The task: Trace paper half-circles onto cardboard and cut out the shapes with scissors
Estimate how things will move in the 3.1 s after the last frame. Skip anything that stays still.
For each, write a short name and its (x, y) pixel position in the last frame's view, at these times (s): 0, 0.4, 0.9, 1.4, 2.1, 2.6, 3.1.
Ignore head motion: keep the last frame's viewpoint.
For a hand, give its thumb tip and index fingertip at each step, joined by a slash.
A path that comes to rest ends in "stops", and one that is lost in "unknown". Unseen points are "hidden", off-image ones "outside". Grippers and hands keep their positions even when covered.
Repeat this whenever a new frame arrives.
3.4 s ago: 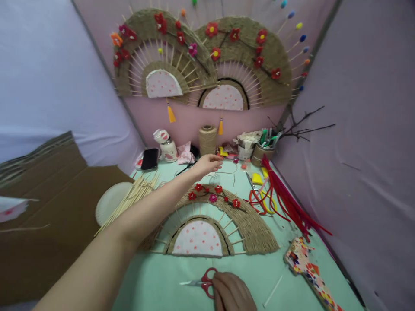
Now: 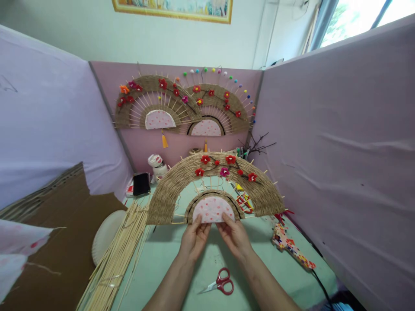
woven twine fan with red flowers: (214, 187) (212, 187) (201, 198) (200, 197) (202, 192) (208, 160) (203, 149)
left hand: (202, 216)/(200, 211) (200, 215)/(200, 210) (190, 220)/(191, 214) (187, 219)/(190, 214) (188, 222)/(192, 216) (194, 222)/(196, 216) (196, 223)/(194, 216)
right hand: (222, 214)/(225, 206) (221, 212)/(222, 208) (212, 218)/(212, 214) (209, 223)/(209, 220) (209, 215)/(207, 213) (213, 182)/(215, 182) (211, 167)/(214, 168)

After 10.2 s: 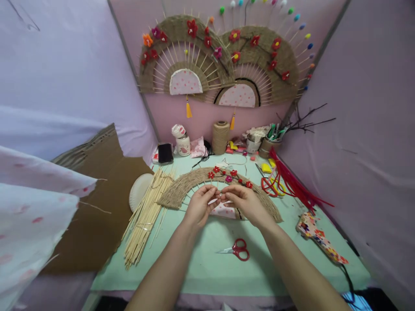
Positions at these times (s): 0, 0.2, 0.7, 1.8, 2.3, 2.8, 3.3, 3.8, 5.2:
thin thread: (219, 194) (218, 193) (217, 193) (221, 186) (219, 193) (210, 188) (211, 193) (211, 195) (214, 199)
left hand: (217, 187)/(215, 190) (216, 187)/(213, 190) (216, 190)/(214, 192) (215, 210)/(214, 211) (216, 214)/(216, 217) (205, 189)/(203, 193) (209, 190)/(206, 193) (213, 192)/(210, 195) (217, 201)/(211, 193)
right hand: (225, 193)/(223, 192) (223, 193)/(221, 193) (221, 193)/(220, 195) (231, 173)/(224, 168) (221, 172)/(219, 174) (221, 181)/(216, 180) (216, 193)/(218, 200) (215, 198)/(217, 205) (214, 200)/(215, 199)

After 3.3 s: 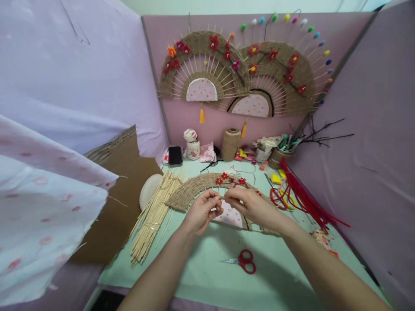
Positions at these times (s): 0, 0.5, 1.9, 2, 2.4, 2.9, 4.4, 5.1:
thin thread: (222, 199) (222, 201) (225, 205) (226, 206) (229, 206) (224, 207) (227, 206) (225, 210)
left hand: (222, 196)/(218, 198) (225, 199)/(221, 201) (229, 208)/(222, 199) (229, 209)/(222, 200) (232, 214)/(227, 204) (223, 215)/(227, 206) (230, 207)/(229, 209) (222, 213)/(225, 218)
right hand: (228, 200)/(229, 207) (226, 204)/(227, 212) (226, 206)/(226, 205) (227, 208)/(226, 206) (231, 206)/(231, 207) (226, 205)/(227, 212) (229, 204)/(228, 207) (227, 209)/(228, 215)

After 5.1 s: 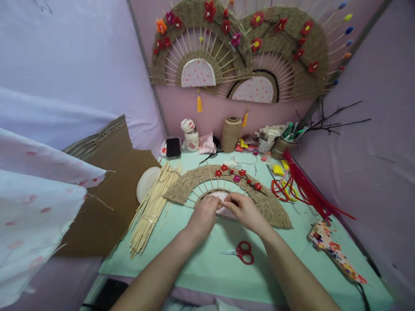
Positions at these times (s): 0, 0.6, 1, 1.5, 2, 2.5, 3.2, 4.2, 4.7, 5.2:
thin thread: (222, 203) (224, 203) (224, 206) (219, 205) (219, 205) (219, 207) (219, 207) (206, 182) (174, 167) (166, 161)
left hand: (219, 206)/(222, 212) (224, 205)/(221, 200) (226, 209)/(222, 206) (217, 202)/(217, 206) (218, 206)/(216, 205) (218, 207)/(217, 209) (220, 205)/(218, 209) (203, 179)/(201, 181) (171, 165)/(173, 170) (167, 162)/(171, 172)
right hand: (224, 203)/(225, 209) (223, 199)/(228, 207) (222, 204)/(228, 212) (221, 202)/(223, 209) (220, 201)/(224, 210) (220, 205)/(227, 213) (222, 204)/(221, 209) (208, 183)/(205, 178) (177, 167)/(183, 172) (170, 161)/(173, 171)

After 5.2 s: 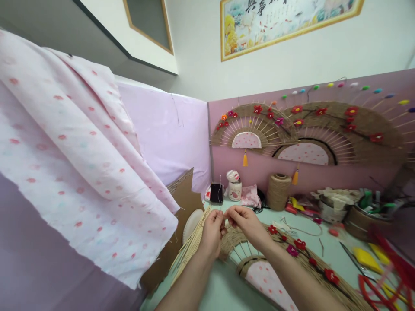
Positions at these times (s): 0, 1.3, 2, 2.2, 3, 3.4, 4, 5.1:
thin thread: (222, 207) (231, 218) (228, 208) (231, 211) (230, 207) (232, 203) (222, 204) (238, 214)
left hand: (224, 209)/(224, 219) (230, 213)/(230, 220) (217, 185)/(218, 192) (221, 188)/(221, 193) (219, 184)/(218, 180) (221, 182)/(218, 173) (209, 182)/(205, 173) (226, 198)/(232, 190)
right hand: (227, 209)/(227, 218) (232, 218)/(236, 225) (237, 228)/(243, 237) (237, 231)/(243, 240) (236, 228)/(240, 237) (240, 221)/(244, 230) (232, 221)/(235, 228) (249, 236)/(257, 249)

